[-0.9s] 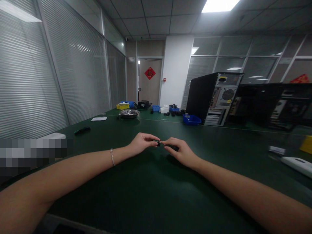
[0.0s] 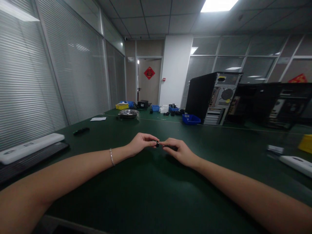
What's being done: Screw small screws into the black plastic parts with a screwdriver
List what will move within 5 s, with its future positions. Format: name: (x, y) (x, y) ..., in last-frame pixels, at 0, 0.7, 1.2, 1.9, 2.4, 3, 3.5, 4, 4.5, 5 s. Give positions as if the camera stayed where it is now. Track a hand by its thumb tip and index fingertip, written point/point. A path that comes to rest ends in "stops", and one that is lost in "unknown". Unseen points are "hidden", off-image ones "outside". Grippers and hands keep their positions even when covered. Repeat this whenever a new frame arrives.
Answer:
black plastic part: (156, 144) (151, 149) (151, 148) (154, 147) (154, 144) (158, 144) (158, 142) (152, 132) (123, 124) (151, 140)
small green circuit board: (158, 143) (161, 150) (164, 156) hidden hidden (162, 144) (162, 142) (159, 141) (155, 140) (152, 139)
left hand: (157, 144)/(160, 141) (158, 151)/(160, 156) (158, 157)/(159, 150) (156, 154)/(159, 145) (156, 150)/(159, 141) (161, 153)/(165, 143) (162, 148)/(163, 140) (153, 131)/(155, 130) (125, 121)/(127, 125) (155, 143)/(157, 142)
right hand: (165, 149)/(158, 143) (167, 146)/(162, 141) (165, 146)/(166, 145) (162, 156)/(166, 151) (165, 158)/(164, 153) (163, 149)/(161, 143) (163, 147)/(161, 142) (163, 148)/(160, 138) (162, 152)/(159, 150) (166, 146)/(161, 140)

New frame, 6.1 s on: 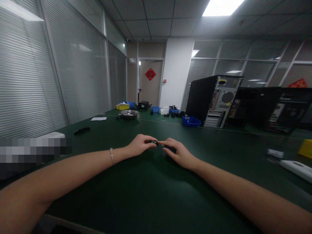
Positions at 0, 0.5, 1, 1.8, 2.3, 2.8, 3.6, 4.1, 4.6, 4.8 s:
left hand: (156, 146)/(160, 143) (156, 145)/(160, 143) (155, 145)/(159, 142) (154, 145)/(158, 143) (154, 144)/(153, 138) (156, 144)/(155, 137) (158, 144)/(161, 141) stops

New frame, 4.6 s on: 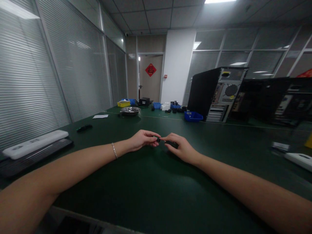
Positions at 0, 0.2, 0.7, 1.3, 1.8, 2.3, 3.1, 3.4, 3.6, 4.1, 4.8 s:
black plastic part: (157, 140) (158, 140) (157, 140) (156, 141) (154, 146) (151, 142) (152, 143) (151, 141) (152, 141) (153, 140) (159, 139)
small green circuit board: (159, 139) (159, 139) (158, 139) (158, 141) (160, 151) (160, 151) (160, 151) hidden hidden hidden (162, 138)
left hand: (157, 140)/(161, 137) (157, 140)/(161, 137) (157, 139)/(161, 137) (158, 139)/(160, 138) (157, 146)/(163, 147) (156, 149)/(159, 143) (152, 150)/(157, 142) (152, 147)/(157, 139) (152, 148)/(157, 139) (152, 146)/(158, 138) (160, 146)/(164, 137)
right hand: (167, 146)/(160, 139) (167, 146)/(160, 139) (168, 145)/(161, 139) (168, 146)/(162, 142) (171, 142)/(165, 138) (167, 145)/(163, 140) (164, 149)/(162, 145) (169, 146)/(164, 143) (168, 152)/(163, 149) (171, 151)/(163, 150) (164, 142)/(164, 138)

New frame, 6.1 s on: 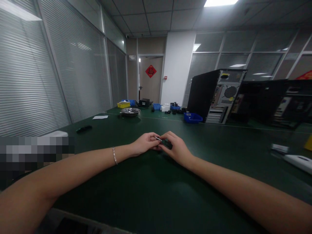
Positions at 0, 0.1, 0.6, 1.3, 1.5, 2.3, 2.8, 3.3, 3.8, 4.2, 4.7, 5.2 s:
black plastic part: (158, 144) (158, 144) (158, 142) (151, 129) (136, 121) (153, 140) stops
small green circuit board: hidden hidden (161, 140) (152, 128) (152, 130) (155, 139) stops
left hand: (162, 143)/(163, 140) (161, 142)/(162, 139) (161, 141)/(163, 138) (151, 130)/(155, 128) (136, 123)/(139, 122) (153, 142)/(157, 139) (154, 143)/(157, 139) (154, 143)/(158, 139) (154, 142)/(157, 140) (154, 144)/(158, 141) (154, 142)/(156, 137) (155, 141)/(156, 136)

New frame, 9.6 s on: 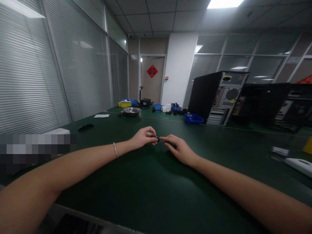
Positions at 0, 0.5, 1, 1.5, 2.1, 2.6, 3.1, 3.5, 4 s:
small screwdriver with dark handle: (171, 144) (170, 144) (169, 144) (173, 140) (174, 141) (173, 148) (172, 153) (173, 140) (170, 143)
black plastic part: (156, 138) (157, 138) (157, 138) (154, 143) (161, 151) (157, 148) (158, 143) (161, 141) (163, 143)
small green circuit board: hidden hidden hidden (159, 149) (167, 155) (167, 155) hidden hidden hidden
left hand: (159, 140)/(156, 136) (159, 141)/(157, 136) (159, 139)/(157, 135) (160, 145)/(161, 145) (165, 152)/(170, 153) (159, 156)/(164, 147) (158, 148)/(163, 140) (160, 148)/(165, 138) (163, 152)/(166, 141)
right hand: (167, 144)/(159, 137) (167, 145)/(159, 137) (166, 144)/(158, 136) (169, 141)/(163, 135) (170, 141)/(164, 135) (170, 157)/(167, 151) (169, 162)/(166, 157) (170, 145)/(167, 138) (168, 148)/(166, 141)

